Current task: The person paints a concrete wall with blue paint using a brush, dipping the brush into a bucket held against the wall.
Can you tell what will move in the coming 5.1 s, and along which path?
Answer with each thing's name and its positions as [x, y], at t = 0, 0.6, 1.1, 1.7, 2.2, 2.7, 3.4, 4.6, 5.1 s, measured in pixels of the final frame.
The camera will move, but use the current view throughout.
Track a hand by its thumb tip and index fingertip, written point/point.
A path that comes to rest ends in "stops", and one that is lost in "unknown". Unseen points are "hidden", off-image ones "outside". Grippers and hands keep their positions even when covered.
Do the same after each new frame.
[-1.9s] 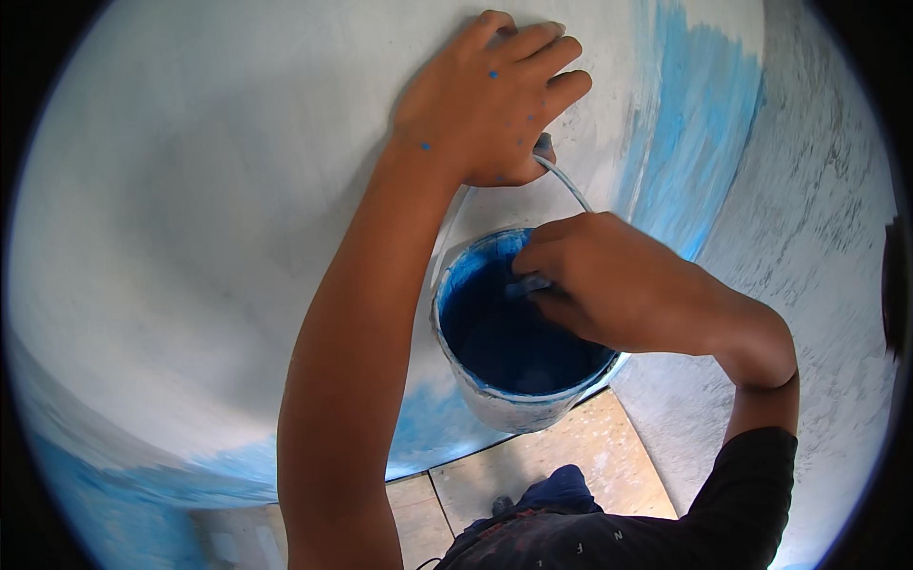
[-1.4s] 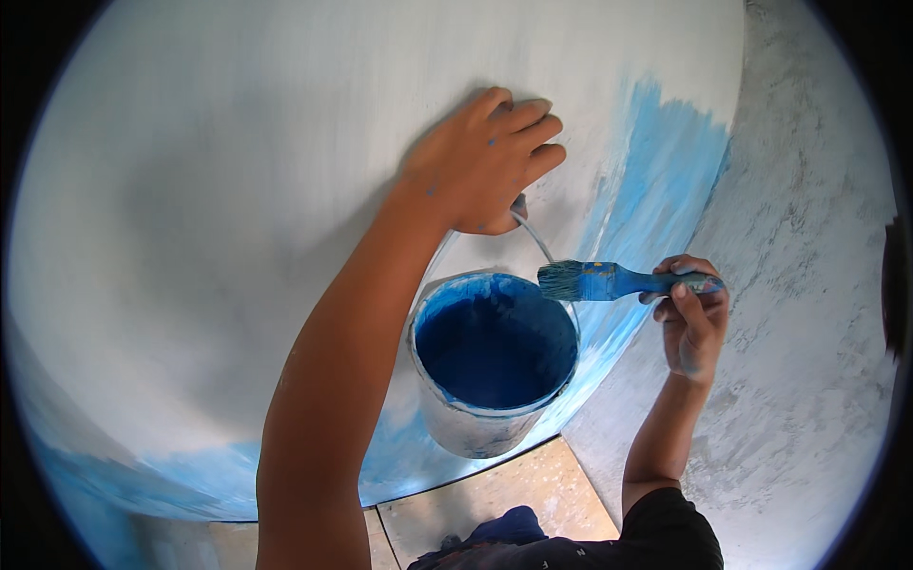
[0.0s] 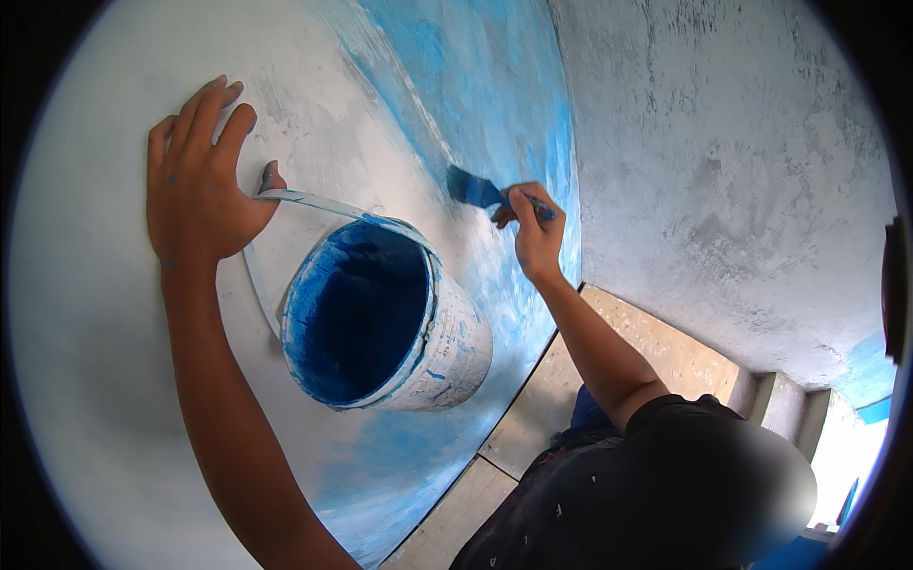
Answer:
white bucket of blue paint: [385, 313] [385, 319] [376, 315] [380, 314] [378, 320] [370, 327] [379, 320] stops
blue paintbrush: [499, 197] [506, 180] [535, 271] [534, 264] [528, 175] [520, 244] [531, 254] [461, 148] [465, 189]
left hand: [255, 166]/[244, 116] [248, 163]/[241, 110] [244, 160]/[235, 111] [255, 160]/[245, 116] [255, 171]/[244, 128] [262, 172]/[249, 123] [277, 161]/[264, 113] [271, 171]/[257, 129] [266, 167]/[253, 129]
right hand: [515, 191]/[505, 195] [528, 179]/[524, 172] [544, 263]/[540, 264] [543, 261]/[539, 260] [547, 176]/[540, 172] [523, 236]/[519, 238] [535, 251]/[529, 251] [468, 129]/[457, 142] [477, 200]/[464, 189]

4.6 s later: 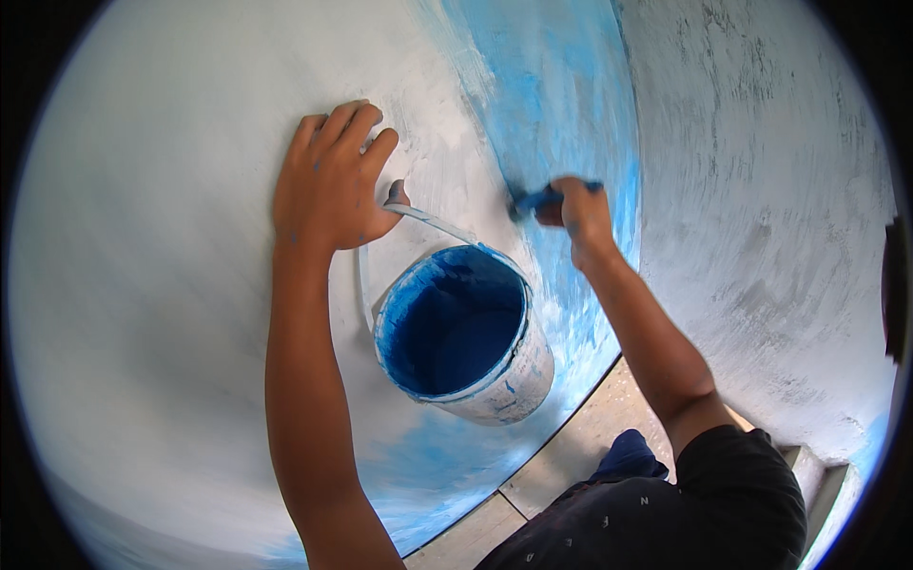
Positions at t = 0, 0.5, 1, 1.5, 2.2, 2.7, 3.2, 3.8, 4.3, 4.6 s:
blue paintbrush: [549, 197] [548, 234] [546, 184] [491, 41] outside [537, 180] outside outside [534, 181] [523, 70]
left hand: [387, 185]/[381, 145] [384, 180]/[378, 143] [387, 191]/[379, 148] [392, 192]/[386, 151] [405, 189]/[393, 151] [418, 191]/[403, 152] [409, 189]/[396, 151] [405, 187]/[398, 148] [410, 181]/[397, 142] [411, 205]/[396, 215]
right hand: [558, 181]/[546, 191] [558, 245]/[547, 234] [548, 157]/[539, 175] [504, 44]/[490, 45] outside [555, 196]/[528, 186] [550, 1]/outside outside [554, 190]/[535, 193] [542, 87]/[521, 85]

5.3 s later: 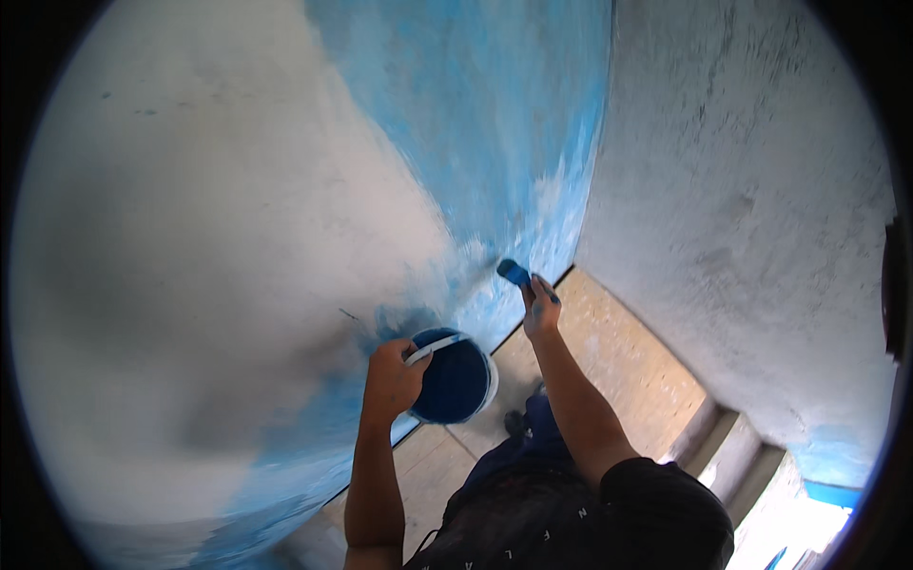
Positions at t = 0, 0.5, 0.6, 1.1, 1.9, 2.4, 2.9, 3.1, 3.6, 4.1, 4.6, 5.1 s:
white bucket of blue paint: [452, 375] [464, 358] [460, 360] [465, 365] [457, 383] [432, 398] [431, 413] [438, 412] [444, 406] [443, 408] [453, 427] [488, 426]
blue paintbrush: [526, 281] [501, 249] [505, 271] [521, 231] [533, 202] [533, 306] [480, 371] [479, 374] [482, 363] [476, 383] [478, 393] [512, 400]
left hand: [430, 353]/[418, 364] [430, 338]/[428, 357] [430, 342]/[427, 360] [431, 338]/[428, 357] [432, 348]/[446, 361] [414, 368]/[434, 372] [421, 373]/[444, 380] [429, 370]/[455, 377] [433, 360]/[455, 366] [437, 385]/[448, 397] [405, 384]/[413, 391] [453, 372]/[466, 375]
right hand: [533, 280]/[531, 276] [509, 256]/[507, 249] [511, 273]/[510, 268] [522, 228]/[522, 224] [546, 206]/[544, 199] [541, 298]/[540, 292] [476, 377]/[478, 365] [467, 380]/[472, 373] [476, 372]/[472, 364] [475, 379]/[462, 368] [486, 399]/[478, 387] [516, 406]/[510, 392]

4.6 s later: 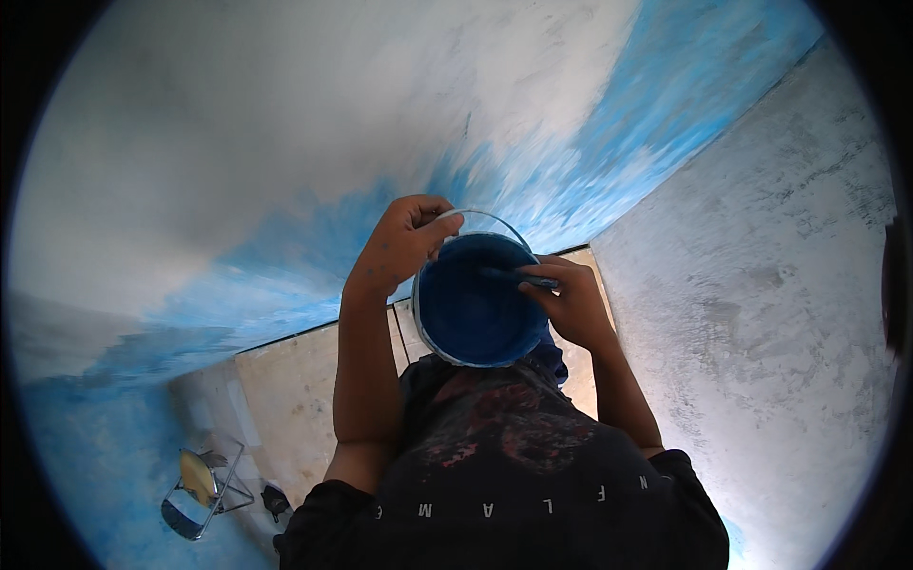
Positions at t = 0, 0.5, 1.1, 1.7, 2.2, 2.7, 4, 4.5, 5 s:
white bucket of blue paint: [479, 301] [496, 326] [516, 332] [519, 329] [522, 331] [522, 329] [522, 331] [522, 328] [509, 324]
blue paintbrush: [519, 278] [539, 307] hidden hidden [500, 314] hidden hidden hidden [525, 320]
left hand: [463, 219]/[459, 235] [489, 248]/[496, 261] [530, 259]/[530, 269] [540, 261]/[541, 269] [547, 260]/[545, 274] [548, 269]/[546, 264] [546, 266]/[536, 259] [542, 262]/[533, 255] [527, 255]/[521, 250]
right hand: [525, 288]/[521, 272] [541, 315]/[541, 298] [508, 323]/[505, 318] [526, 338]/[526, 339] [510, 325]/[500, 316] [524, 339]/[530, 339] [524, 319]/[520, 309] [523, 340]/[519, 341] [528, 326]/[522, 315]

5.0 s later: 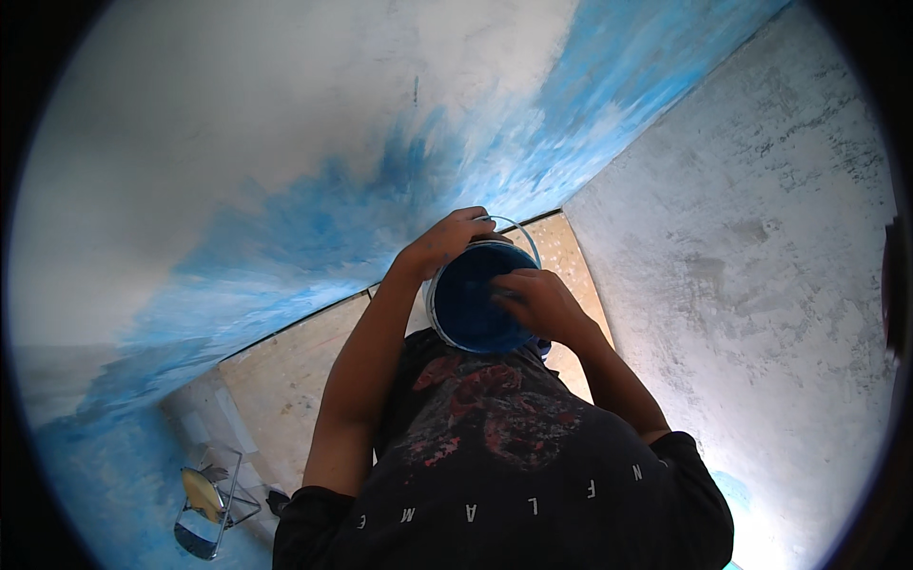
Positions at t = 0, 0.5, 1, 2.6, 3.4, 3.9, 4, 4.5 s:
white bucket of blue paint: [484, 298] [482, 298] [481, 301] [478, 294] [461, 291] [508, 229] [530, 199] [557, 105]
blue paintbrush: [499, 292] [506, 282] [516, 281] [514, 283] [495, 272] [573, 210] [620, 181] [767, 84]
left hand: [495, 223]/[489, 218] [482, 224]/[480, 223] [484, 231]/[470, 221] [457, 218]/[464, 235] [434, 217]/[438, 216] [474, 130]/[481, 129] [501, 84]/[504, 81] outside
right hand: [503, 299]/[496, 287] [521, 311]/[509, 293] [518, 289]/[516, 271] [521, 309]/[513, 291] [502, 294]/[495, 278] [596, 223]/[589, 204] [647, 195]/[638, 177] [812, 107]/[791, 87]

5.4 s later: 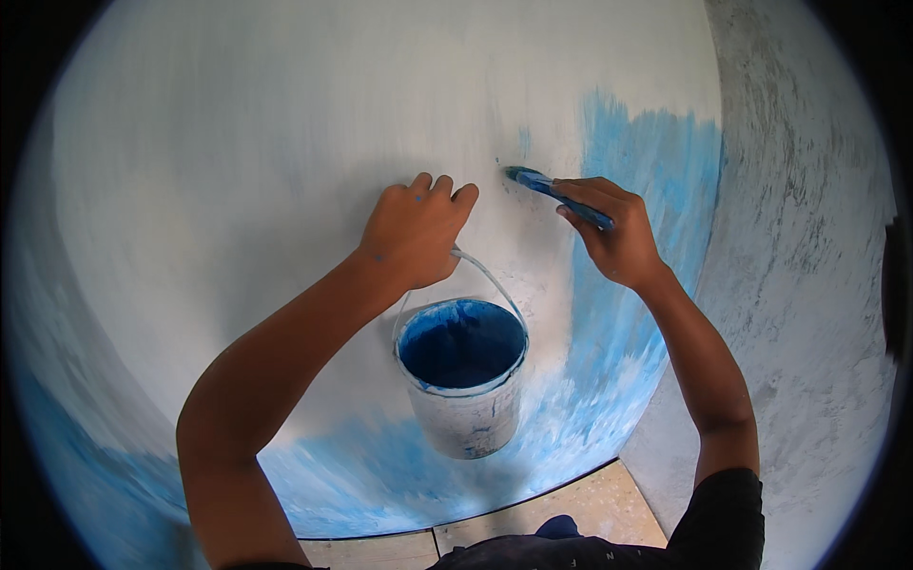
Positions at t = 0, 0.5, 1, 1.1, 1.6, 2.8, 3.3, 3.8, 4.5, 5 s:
blue paintbrush: [556, 194] [617, 177] [613, 217] [610, 230] [640, 136] [565, 190] [565, 147] [580, 188] [633, 129] [622, 179]
left hand: [438, 254]/[453, 204] [443, 248]/[467, 197] [451, 238]/[465, 195] [452, 239]/[466, 197] stops
right hand: [568, 206]/[561, 183] [614, 208]/[611, 189] [622, 234]/[614, 219] [621, 235]/[610, 221] [635, 163]/[631, 145] [578, 198]/[568, 181] [575, 173]/[565, 158] [601, 195]/[588, 186] [638, 153]/[628, 143] [637, 182]/[630, 174]

